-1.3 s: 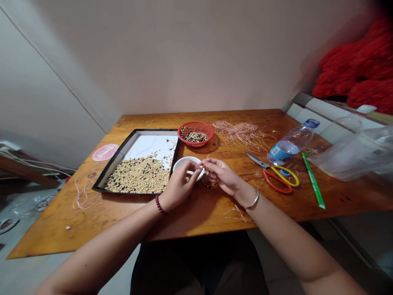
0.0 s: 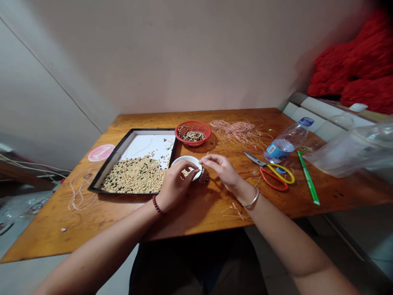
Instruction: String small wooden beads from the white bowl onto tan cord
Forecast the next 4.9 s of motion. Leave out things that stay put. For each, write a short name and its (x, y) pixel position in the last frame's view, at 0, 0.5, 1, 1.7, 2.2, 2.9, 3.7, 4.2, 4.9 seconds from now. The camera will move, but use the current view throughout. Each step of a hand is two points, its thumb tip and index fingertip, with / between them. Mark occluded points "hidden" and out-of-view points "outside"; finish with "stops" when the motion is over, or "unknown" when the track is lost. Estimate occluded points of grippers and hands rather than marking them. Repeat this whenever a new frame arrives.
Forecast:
wooden bead bracelet on tan cord: (203, 176) (202, 177) (202, 179) (201, 180) (201, 180) (199, 181) stops
left hand: (197, 170)/(197, 170) (198, 170)/(197, 169) (200, 174)/(189, 167) (198, 172)/(198, 171) (198, 171)/(198, 170) (198, 167)/(195, 170) (196, 168)/(195, 167) (197, 169)/(194, 171) (197, 169)/(198, 171)
right hand: (201, 160)/(200, 164) (199, 165)/(198, 161) (198, 162)/(199, 162) (198, 165)/(197, 166) (198, 164)/(197, 165) (197, 168)/(194, 168) (199, 171)/(194, 168) (198, 169)/(196, 171) (198, 165)/(196, 168)

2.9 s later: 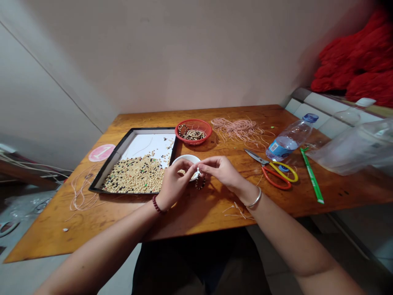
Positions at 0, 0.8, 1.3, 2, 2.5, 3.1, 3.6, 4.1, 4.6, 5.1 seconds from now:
left hand: (198, 166)/(195, 170) (197, 167)/(195, 167) (198, 168)/(195, 170) (197, 168)/(198, 171) (198, 168)/(197, 168) (200, 169)/(197, 169) (200, 170)/(199, 162) (197, 168)/(198, 167) (198, 168)/(198, 168) (198, 167)/(195, 166)

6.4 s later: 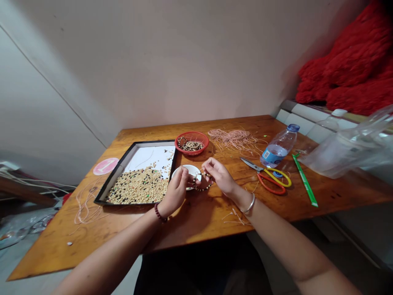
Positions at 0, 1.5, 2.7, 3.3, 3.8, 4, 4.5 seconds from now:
left hand: (189, 170)/(190, 178) (185, 165)/(184, 172) (189, 169)/(189, 175) (191, 171)/(191, 177) (194, 173)/(192, 181) stops
right hand: (204, 164)/(205, 169) (210, 160)/(209, 164) (206, 167)/(206, 174) (202, 171)/(206, 180) (200, 171)/(210, 185) (201, 170)/(214, 181) (205, 173)/(214, 183)

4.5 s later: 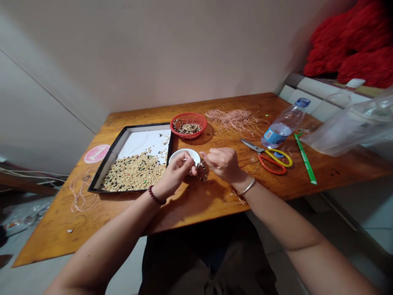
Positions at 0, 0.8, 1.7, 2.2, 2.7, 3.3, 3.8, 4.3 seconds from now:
wooden bead bracelet on tan cord: (202, 171) (198, 174) (204, 166) (204, 163) (204, 166) (202, 168) stops
right hand: (203, 156)/(213, 167) (204, 144)/(210, 157) (200, 147)/(200, 151) (202, 147)/(207, 147) (198, 150)/(203, 159) (195, 157)/(200, 166) (196, 157)/(197, 166) (197, 157)/(201, 166)

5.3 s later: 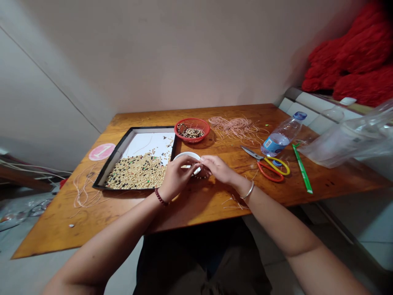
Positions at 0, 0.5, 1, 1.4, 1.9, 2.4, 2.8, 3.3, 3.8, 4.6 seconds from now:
right hand: (199, 158)/(200, 169) (200, 158)/(205, 170) (201, 157)/(206, 170) (202, 157)/(207, 169) (203, 156)/(207, 168) (205, 155)/(209, 167) (206, 152)/(206, 165) (203, 152)/(200, 159) stops

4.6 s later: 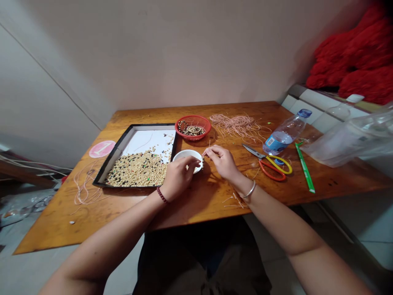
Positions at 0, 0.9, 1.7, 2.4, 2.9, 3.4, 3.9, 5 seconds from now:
wooden bead bracelet on tan cord: (202, 164) (200, 172) (207, 173) (199, 174) (201, 173) (203, 172) (204, 171) (209, 166)
left hand: (198, 163)/(200, 165) (195, 157)/(193, 166) (198, 160)/(195, 168) (197, 159)/(196, 166) (199, 160)/(200, 170) (201, 161)/(200, 171) (199, 160)/(198, 170) (195, 156)/(195, 158)
right hand: (206, 149)/(202, 157) (204, 154)/(203, 161) (214, 148)/(219, 163) (200, 159)/(202, 169) (205, 157)/(217, 169) (207, 158)/(217, 168) (206, 154)/(217, 166) (208, 148)/(210, 157)

